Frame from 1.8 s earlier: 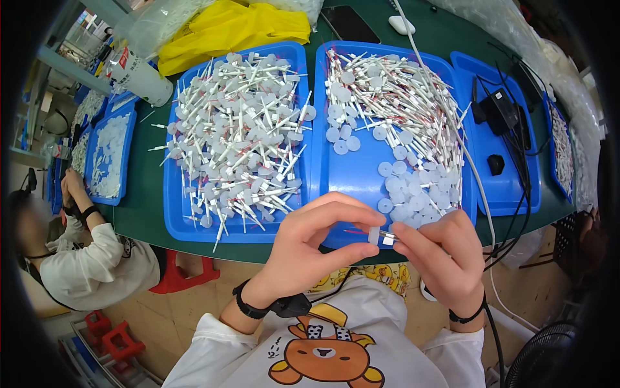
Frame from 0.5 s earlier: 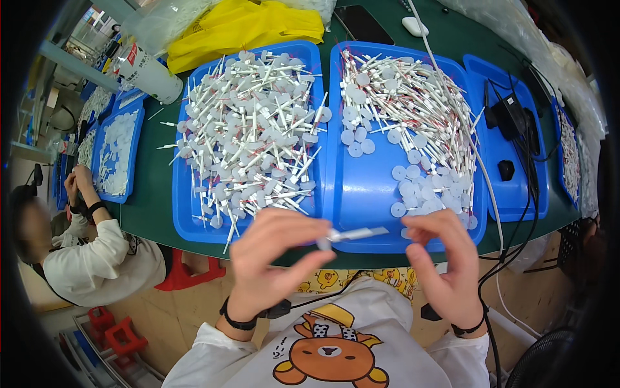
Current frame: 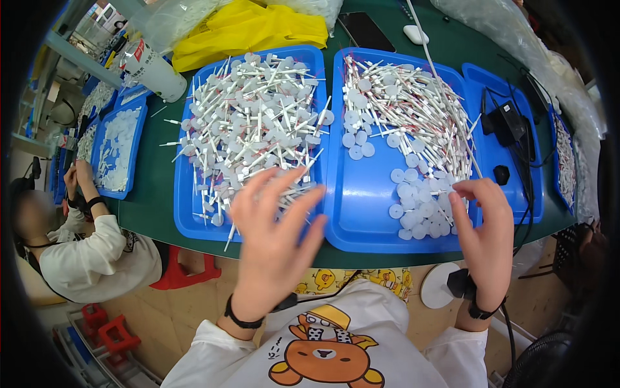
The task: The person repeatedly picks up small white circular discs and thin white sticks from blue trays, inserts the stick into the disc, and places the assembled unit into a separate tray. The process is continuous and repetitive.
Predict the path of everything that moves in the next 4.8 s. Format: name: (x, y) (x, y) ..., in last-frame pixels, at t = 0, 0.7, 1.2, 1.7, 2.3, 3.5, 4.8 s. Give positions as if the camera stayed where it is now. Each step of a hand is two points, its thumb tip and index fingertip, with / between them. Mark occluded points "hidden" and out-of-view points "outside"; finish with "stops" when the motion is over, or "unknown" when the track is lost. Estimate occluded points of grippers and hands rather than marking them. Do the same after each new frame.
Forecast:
small white disc: hidden hidden (388, 209) (385, 230) (389, 234) (385, 261) hidden
thin white stick with red wire: hidden hidden (413, 129) (460, 257) (459, 265) (402, 259) hidden
left hand: (312, 222)/(319, 190) (391, 223)/(395, 206) (385, 225)/(388, 200) (384, 253)/(379, 211) (386, 258)/(380, 215) (379, 274)/(387, 248) (377, 222)/(393, 198)
right hand: (456, 199)/(463, 190) (408, 132)/(406, 127) (411, 133)/(414, 126) (414, 257)/(444, 239) (412, 267)/(447, 249) (395, 268)/(406, 254) (459, 187)/(464, 162)

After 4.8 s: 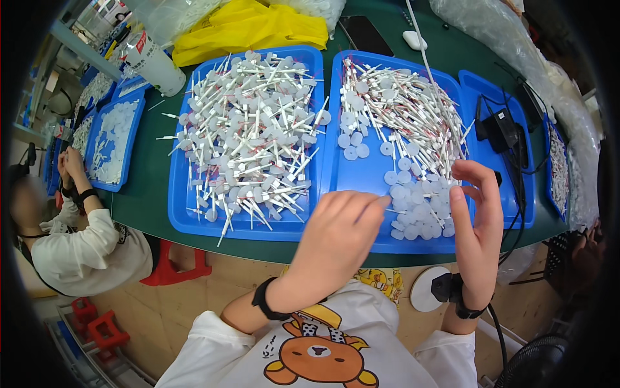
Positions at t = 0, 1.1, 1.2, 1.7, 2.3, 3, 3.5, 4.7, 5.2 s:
small white disc: hidden (375, 207) (375, 208) (357, 218) (364, 232) (360, 219) (367, 229) (384, 266) (377, 253)
thin white stick with red wire: hidden hidden hidden (409, 231) (413, 231) (403, 242) (409, 242) (399, 267) (387, 256)
left hand: (369, 222)/(386, 198) (375, 217)/(382, 199) (374, 218)/(381, 199) (350, 235)/(354, 201) (357, 247)/(362, 218) (355, 236)/(358, 206) (363, 243)/(367, 216) (373, 277)/(381, 256) (368, 265)/(374, 242)
right hand: (451, 190)/(456, 165) (425, 194)/(427, 193) (425, 195)/(427, 193) (420, 246)/(421, 227) (432, 253)/(429, 227) (425, 266)/(418, 240) (428, 270)/(424, 242) (399, 275)/(405, 264) (389, 261)/(384, 255)

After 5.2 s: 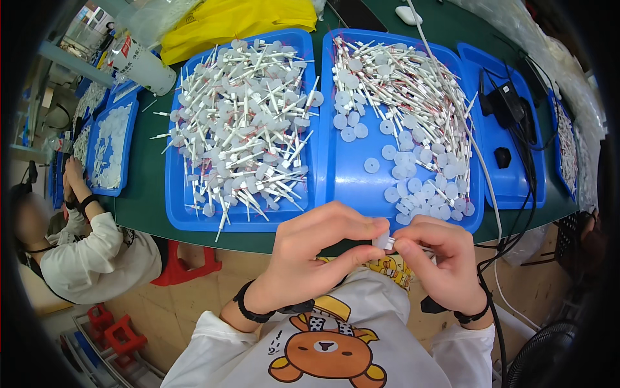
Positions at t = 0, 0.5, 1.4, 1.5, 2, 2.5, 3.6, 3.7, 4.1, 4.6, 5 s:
small white disc: hidden hidden (385, 200) (382, 202) (378, 207) (392, 224) (389, 226) (387, 222) (380, 221) (396, 233) (397, 247)
thin white stick with red wire: hidden hidden hidden hidden (457, 183) (462, 243) (428, 234) (425, 236) (417, 236) (406, 245) (417, 253)
left hand: (373, 254)/(377, 229) (277, 183)/(259, 148) (386, 209)/(391, 190) (383, 214)/(386, 191) (369, 220)/(382, 189) (375, 239)/(395, 205) (377, 243)/(395, 208) (378, 238)/(393, 203) (371, 222)/(385, 204) (385, 247)/(399, 217) (386, 267)/(393, 231)
right hand: (395, 249)/(389, 242) (461, 192)/(463, 185) (447, 196)/(448, 188) (445, 193)/(447, 189) (454, 194)/(456, 180) (444, 251)/(457, 223) (438, 250)/(441, 239) (434, 259)/(437, 245) (423, 274)/(422, 255) (416, 275)/(414, 254) (412, 263)/(429, 242)

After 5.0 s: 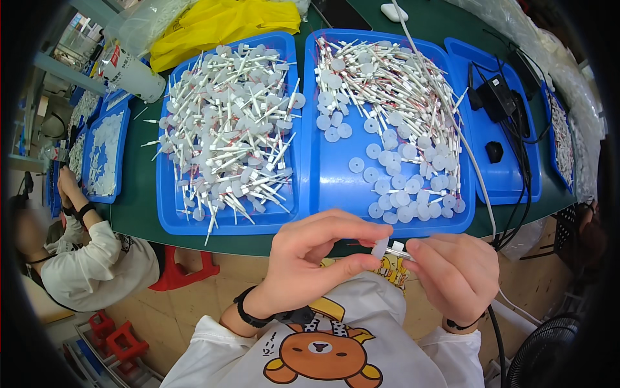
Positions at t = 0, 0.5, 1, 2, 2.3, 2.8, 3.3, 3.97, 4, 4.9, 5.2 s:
small white disc: (381, 247) (380, 263) (371, 269) hidden hidden hidden hidden hidden hidden hidden hidden
thin white stick with red wire: (402, 253) (403, 266) (387, 265) hidden hidden hidden hidden hidden hidden hidden hidden
small white disc: hidden hidden hidden hidden hidden (364, 196) (364, 205) (384, 227) (383, 226) (383, 218) (386, 225)
thin white stick with red wire: hidden hidden hidden hidden hidden hidden (439, 184) (453, 267) (453, 268) (440, 269) (444, 258)
left hand: (371, 267)/(376, 231) (375, 283)/(377, 247) (364, 282)/(369, 256) (381, 214)/(387, 198) (382, 212)/(388, 197) (361, 211)/(373, 182) (362, 220)/(373, 193) (377, 240)/(388, 206) (377, 240)/(387, 205) (376, 236)/(388, 197) (382, 241)/(396, 205)
right hand: (398, 263)/(413, 242) (390, 273)/(401, 263) (391, 260)/(381, 266) (451, 199)/(449, 189) (435, 196)/(437, 190) (424, 191)/(430, 185) (434, 202)/(438, 187) (422, 269)/(451, 261) (422, 271)/(451, 262) (409, 267)/(433, 259) (415, 261)/(440, 248)

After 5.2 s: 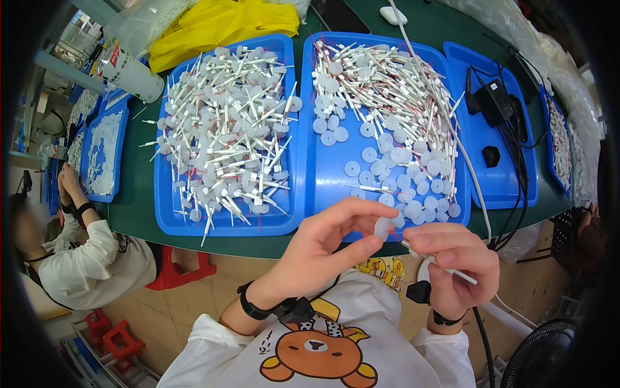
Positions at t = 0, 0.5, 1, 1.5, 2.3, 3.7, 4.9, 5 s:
small white disc: (382, 229) (378, 228) (373, 224) (373, 224) (375, 234) (384, 269) (271, 219) hidden
thin white stick with red wire: (439, 263) (441, 258) (431, 263) (434, 257) (427, 258) (403, 271) (298, 207) (234, 174)
left hand: (377, 245)/(392, 209) (372, 245)/(385, 204) (366, 239)/(375, 205) (367, 242)/(377, 206) (364, 242)/(384, 217) (378, 289)/(387, 257) (279, 228)/(261, 207) (230, 201)/(204, 178)
right hand: (410, 265)/(434, 253) (415, 261)/(437, 248) (414, 263)/(426, 253) (414, 257)/(434, 245) (421, 264)/(434, 258) (399, 276)/(403, 278) (406, 230)/(400, 218) (415, 223)/(413, 211)

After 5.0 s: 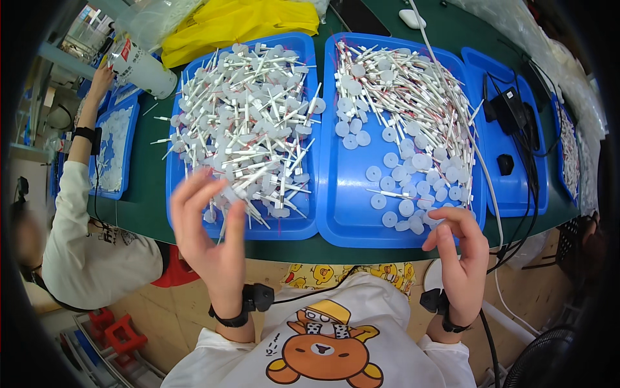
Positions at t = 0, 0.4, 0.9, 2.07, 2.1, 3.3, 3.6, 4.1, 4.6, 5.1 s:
small white disc: (378, 201) (378, 201) hidden (400, 231) (399, 231) (404, 239) (405, 240) (407, 248) (405, 253) (405, 258)
thin white stick with red wire: (391, 194) (391, 194) (396, 195) (460, 268) (461, 267) (467, 271) (467, 275) (471, 281) (463, 291) (441, 276)
left hand: (248, 203)/(222, 180) (354, 222)/(362, 201) (374, 213)/(376, 197) (387, 236)/(404, 205) (387, 236)/(404, 205) (395, 243)/(406, 218) (394, 248)/(401, 221) (392, 261)/(406, 231) (389, 262)/(405, 233) (391, 276)/(404, 240)
right hand: (432, 230)/(431, 217) (422, 210)/(422, 199) (408, 208)/(410, 198) (427, 265)/(451, 254) (430, 267)/(453, 253) (429, 268)/(457, 257) (431, 274)/(457, 260) (429, 277)/(461, 266) (418, 288)/(449, 277) (411, 274)/(431, 266)

